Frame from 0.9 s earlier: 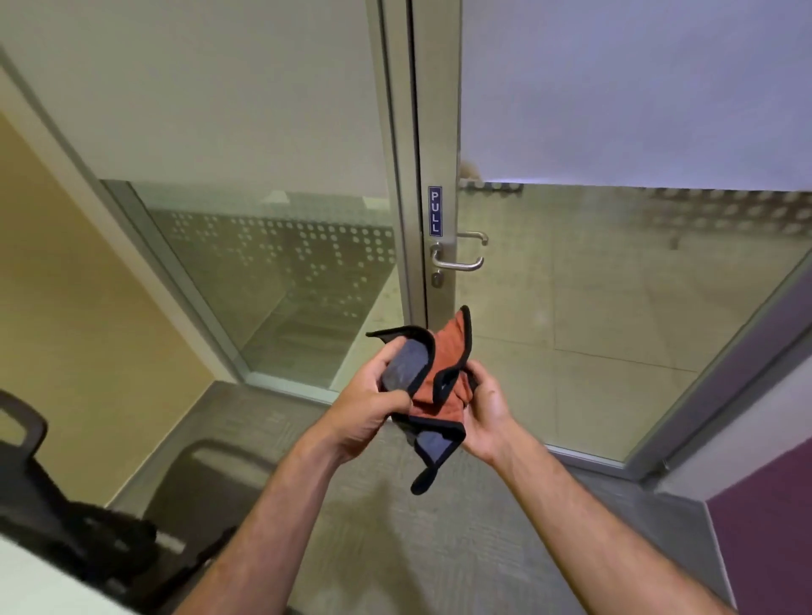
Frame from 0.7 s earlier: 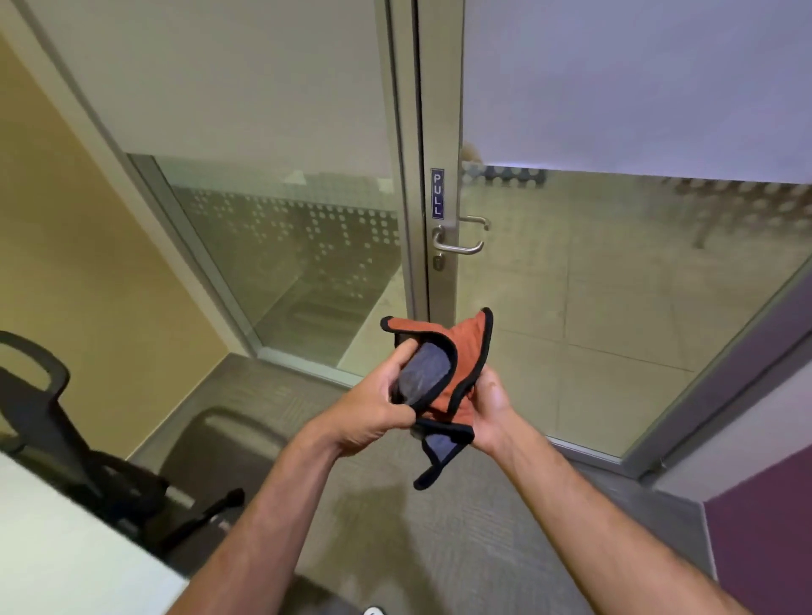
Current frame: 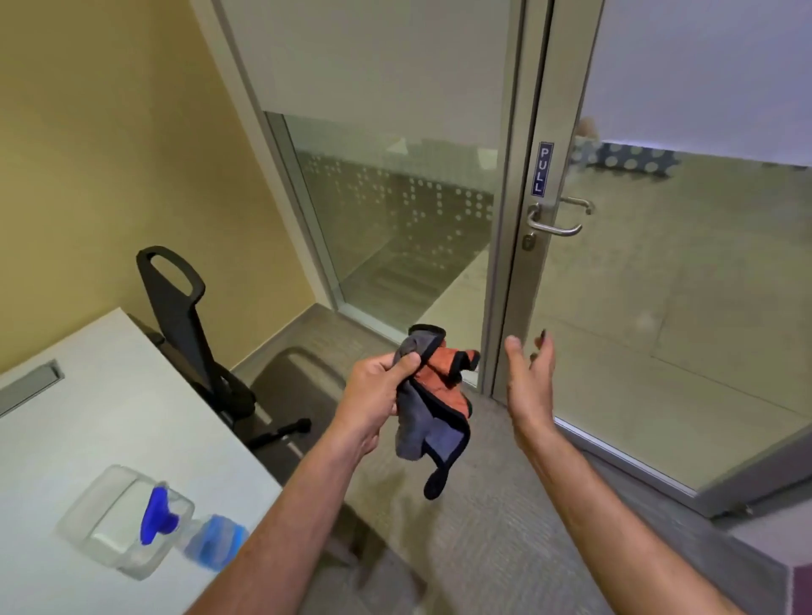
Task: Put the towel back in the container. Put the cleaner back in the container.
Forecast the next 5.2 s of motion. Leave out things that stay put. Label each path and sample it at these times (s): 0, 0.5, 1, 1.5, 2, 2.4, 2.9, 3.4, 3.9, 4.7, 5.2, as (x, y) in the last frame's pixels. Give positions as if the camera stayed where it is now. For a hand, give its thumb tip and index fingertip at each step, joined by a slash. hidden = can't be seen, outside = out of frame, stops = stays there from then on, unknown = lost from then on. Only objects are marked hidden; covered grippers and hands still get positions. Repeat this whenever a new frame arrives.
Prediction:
gray and orange towel: (431, 398) (327, 434) (279, 406) (242, 344) (129, 389) (31, 429) (8, 475) (70, 487) (107, 506) (120, 504) (115, 506)
left hand: (416, 357)/(425, 371) (316, 382)/(319, 400) (254, 422)/(265, 381) (196, 338)/(197, 324) (70, 379)/(17, 363) outside outside (24, 498)/(9, 514) (86, 514)/(58, 517) (111, 510)/(99, 514) (96, 521)/(108, 501)
right hand: (508, 336)/(542, 329) (336, 396)/(315, 357) (271, 348)/(262, 343) (260, 283)/(262, 268) (157, 359)/(135, 316) (59, 438)/(44, 408) (16, 448)/(17, 443) (73, 465)/(84, 440) (114, 489)/(105, 476) (116, 489)/(109, 484) (128, 456)/(123, 458)

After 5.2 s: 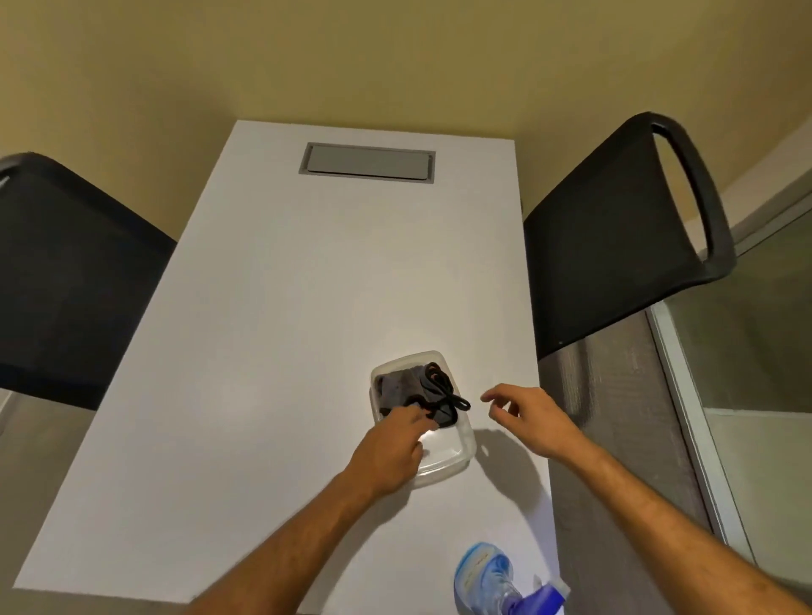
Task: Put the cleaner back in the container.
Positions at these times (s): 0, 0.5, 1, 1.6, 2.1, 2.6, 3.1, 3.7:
gray and orange towel: (417, 393) (417, 393) (417, 393) (417, 393) (417, 393) (417, 393) (417, 393) (434, 411)
blue spray cleaner bottle: (499, 587) (499, 587) (495, 584) (453, 453) (439, 437) (429, 451) (431, 445) (431, 466)
clear plastic container: (422, 417) (422, 417) (422, 417) (422, 417) (422, 417) (422, 417) (422, 417) (432, 433)
left hand: (422, 443)/(436, 423) (457, 557)/(470, 520) outside/(502, 568) (455, 480)/(458, 440) (434, 455)/(441, 431) (426, 465)/(437, 439) (382, 417)/(367, 388) (391, 441)/(400, 406)
right hand: (492, 408)/(481, 399) (566, 546)/(530, 525) outside/(512, 567) (477, 465)/(468, 447) (451, 445)/(447, 429) (443, 457)/(439, 435) (473, 431)/(477, 409) (471, 479)/(479, 460)

